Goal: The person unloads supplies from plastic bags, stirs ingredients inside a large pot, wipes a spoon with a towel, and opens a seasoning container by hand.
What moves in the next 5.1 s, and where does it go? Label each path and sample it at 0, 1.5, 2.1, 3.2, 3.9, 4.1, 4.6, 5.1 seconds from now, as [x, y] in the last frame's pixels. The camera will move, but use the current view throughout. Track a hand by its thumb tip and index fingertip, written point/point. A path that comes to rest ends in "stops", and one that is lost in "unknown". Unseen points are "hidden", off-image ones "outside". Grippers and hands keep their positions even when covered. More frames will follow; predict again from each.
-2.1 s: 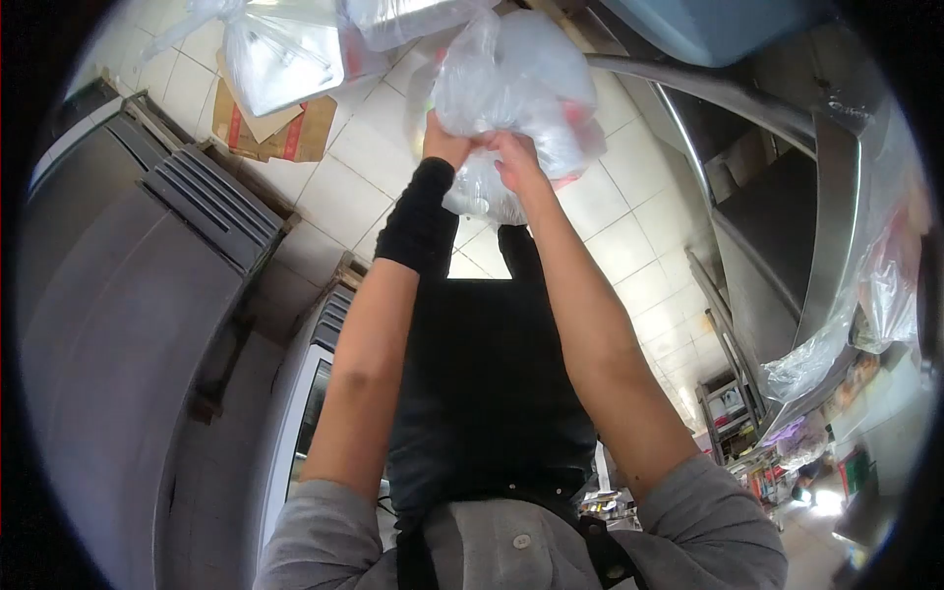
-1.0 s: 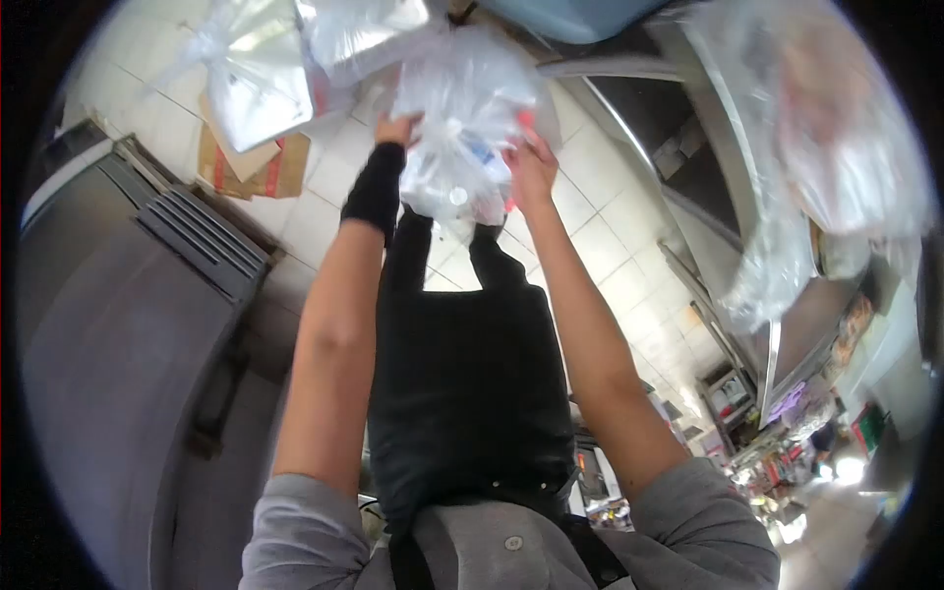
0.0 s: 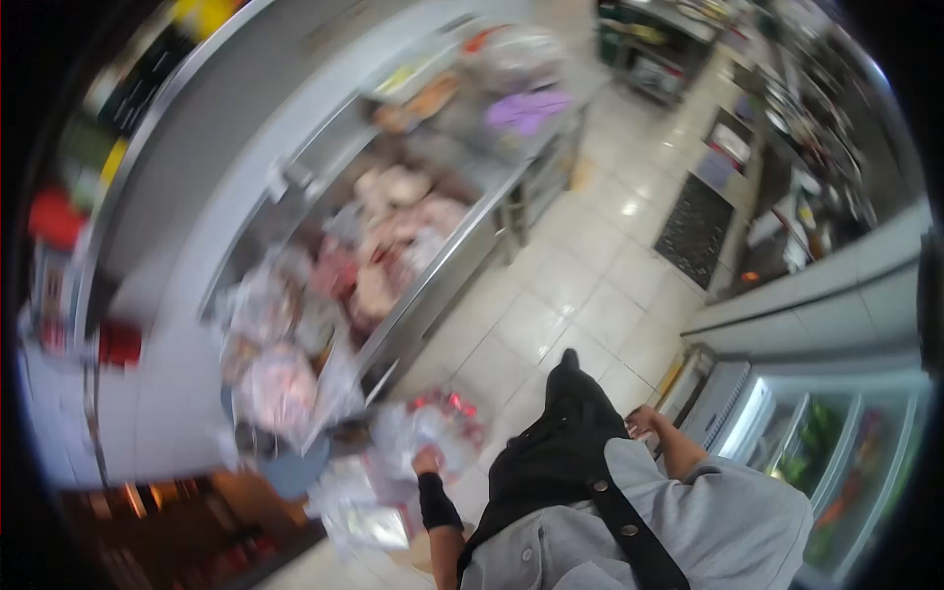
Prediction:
left hand: [436, 453]/[433, 447] [627, 134]/[624, 137] [684, 59]/[680, 62] [740, 32]/[736, 35] [784, 45]/[783, 48] [786, 52]/[784, 54] [809, 79]/[807, 80] [779, 48]/[777, 49]
right hand: [627, 420]/[626, 423] [668, 260]/[663, 261] [746, 62]/[744, 62] [762, 38]/[759, 38] [810, 62]/[812, 64] [832, 100]/[835, 104] [819, 77]/[818, 78] [801, 67]/[805, 69]

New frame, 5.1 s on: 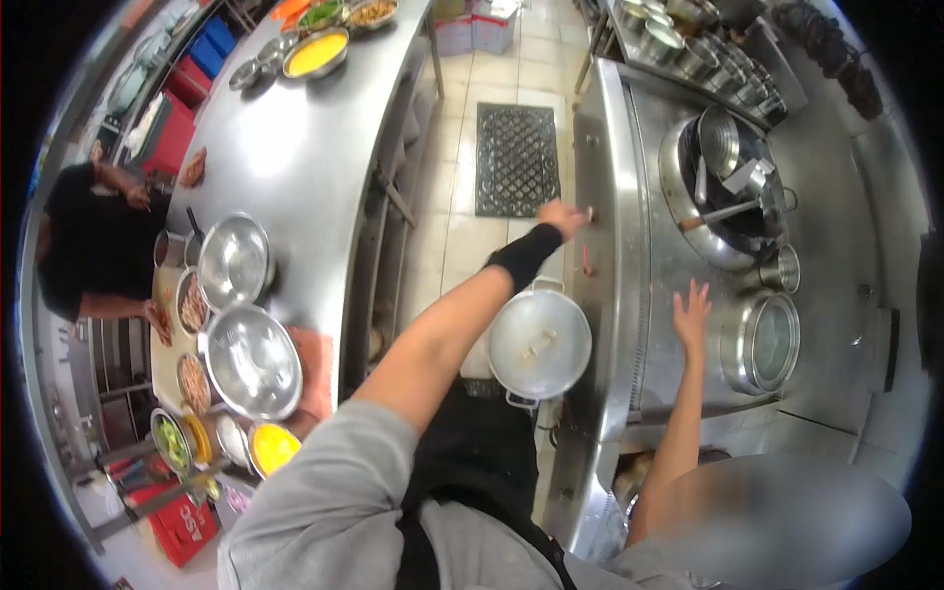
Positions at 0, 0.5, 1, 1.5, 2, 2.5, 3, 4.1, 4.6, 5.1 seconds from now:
left hand: [583, 219]/[574, 221] [393, 203]/[391, 203] [411, 120]/[409, 120] [437, 28]/[439, 25] outside outside outside outside outside outside
right hand: [674, 298]/[693, 280] [630, 420]/[654, 409] [605, 319]/[611, 311] [556, 61]/[564, 47] [534, 195]/[536, 205] [574, 71]/[575, 76] [588, 31]/[591, 35] [546, 86]/[550, 95] [560, 99]/[558, 121] [488, 81]/[485, 83]

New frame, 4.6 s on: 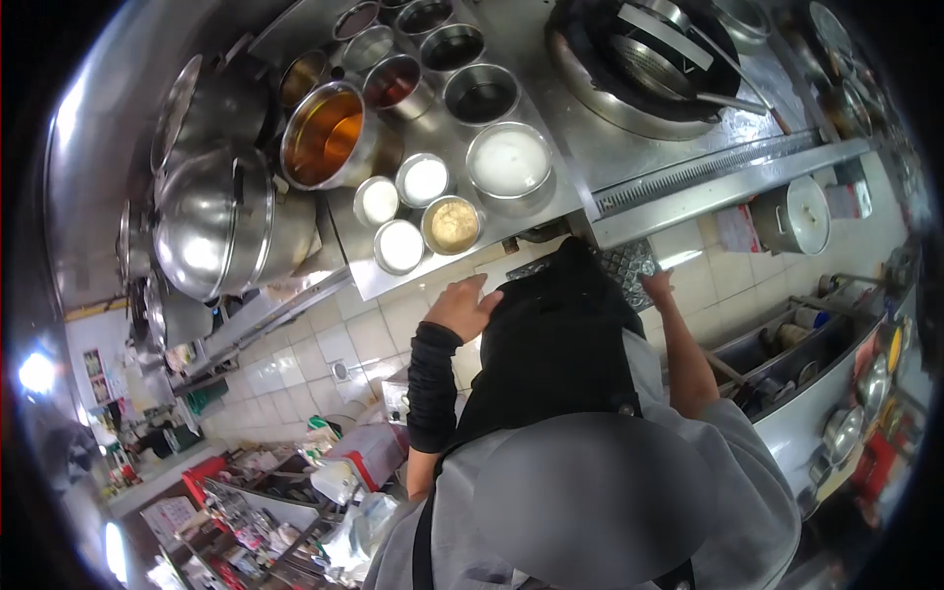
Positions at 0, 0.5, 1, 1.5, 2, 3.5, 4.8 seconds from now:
left hand: [501, 295]/[485, 278] [572, 266]/[567, 261] [608, 349]/[620, 319] [733, 398]/[746, 373] [774, 415]/[781, 396] [885, 266]/[880, 251] [877, 257]/[871, 242]
right hand: [638, 276]/[654, 266] [665, 362]/[666, 362] [661, 385]/[675, 388] [764, 477]/[776, 485] [811, 570]/[815, 578] [893, 385]/[892, 387] [915, 378]/[914, 376]

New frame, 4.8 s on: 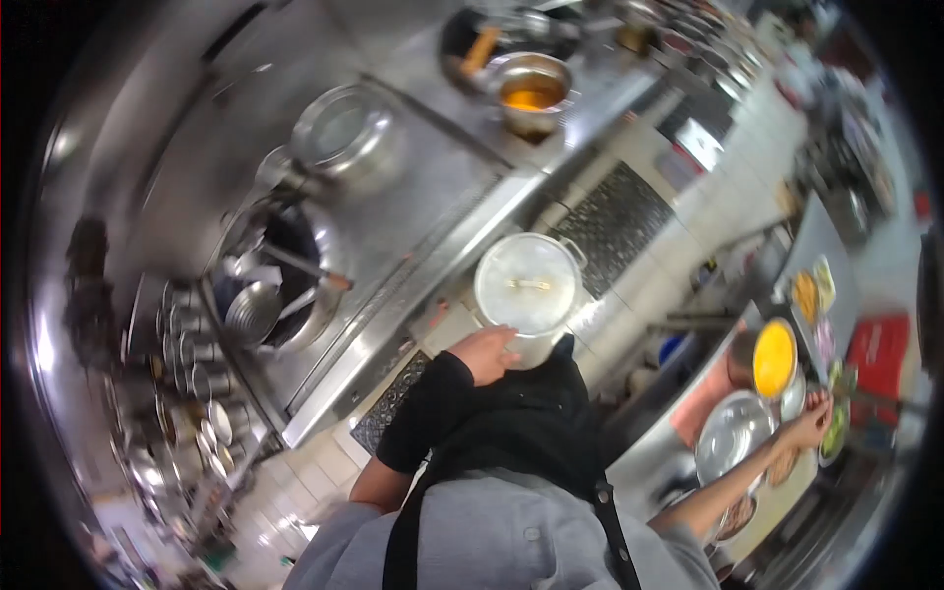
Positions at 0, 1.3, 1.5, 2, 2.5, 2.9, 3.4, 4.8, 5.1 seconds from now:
round aluminium pot lid: [527, 283] [527, 283] [527, 283] [527, 283] [527, 283] [527, 283] [532, 283] [468, 344] [466, 342]
long metal spoon: hidden [345, 143] [340, 135] [348, 125] [384, 80] [610, 182] [623, 314] [533, 282] hidden
left hand: [515, 354]/[512, 329] [328, 155]/[328, 149] [334, 151]/[333, 151] [283, 182]/[284, 170] [275, 265]/[274, 253] [403, 291]/[408, 283] [526, 286]/[531, 280] [463, 357]/[461, 349] [459, 356]/[456, 348]
right hand: [824, 397]/[825, 391] [351, 133]/[354, 135] [349, 129]/[354, 130] [351, 116]/[357, 119] [391, 82]/[394, 78] [613, 204]/[617, 202] [623, 337]/[617, 336] [536, 292]/[538, 294] [530, 291]/[531, 292]

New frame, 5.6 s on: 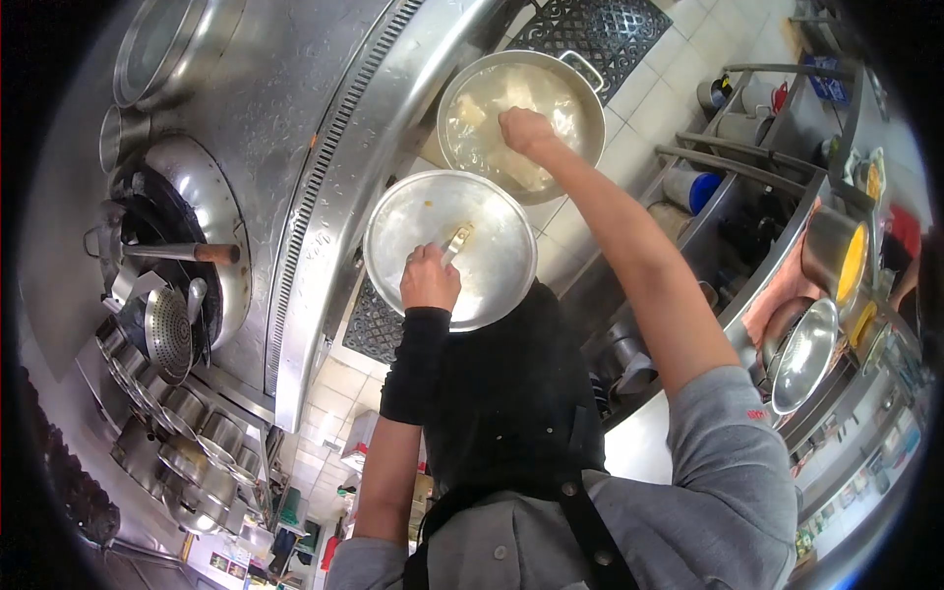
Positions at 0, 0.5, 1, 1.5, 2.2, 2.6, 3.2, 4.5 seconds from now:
round aluminium pot lid: [450, 249] [455, 246] [458, 240] [462, 230] [529, 141] [526, 130] stops
long metal spoon: hidden hidden hidden [501, 108] [701, 140] [704, 219] hidden hidden
left hand: [446, 268]/[438, 258] [451, 264]/[441, 254] [453, 259]/[444, 248] [461, 246]/[453, 235] [528, 144]/[527, 139] [527, 133]/[525, 124] [408, 332]/[407, 334] unknown
right hand: [508, 118]/[509, 122] [513, 122]/[513, 124] [494, 123]/[493, 123] [520, 106]/[518, 103] [729, 176]/[729, 186] [728, 246]/[721, 256] [794, 321]/[797, 318] unknown

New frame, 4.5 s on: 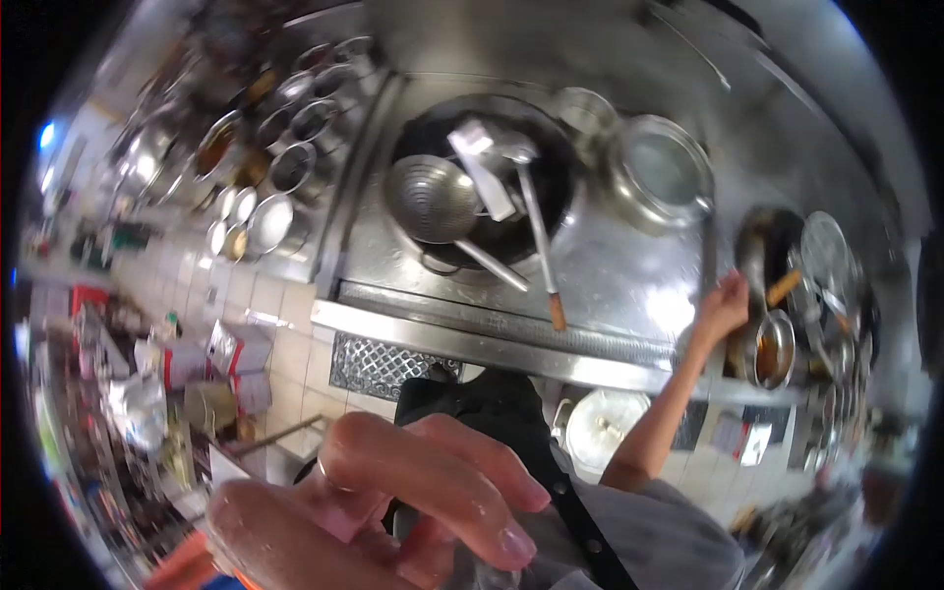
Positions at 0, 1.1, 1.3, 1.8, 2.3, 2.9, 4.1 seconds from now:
long metal spoon: hidden [428, 265] [223, 280] [153, 375] [128, 423] [128, 521] [126, 526]
salmon-pink towel: [180, 562] [180, 562] [180, 562] [180, 562] [169, 582] [135, 537] [135, 537]
left hand: [445, 530]/[384, 574] [164, 517]/[148, 502] [173, 521]/[159, 510] [142, 511]/[153, 530] [179, 555]/[182, 558] [134, 498]/[134, 503] [131, 507]/[132, 511]
right hand: [732, 276]/[730, 271] [376, 249]/[378, 242] [237, 296]/[237, 294] [149, 330]/[150, 328] [131, 414]/[135, 417] [128, 499]/[131, 504] [125, 504]/[130, 503]

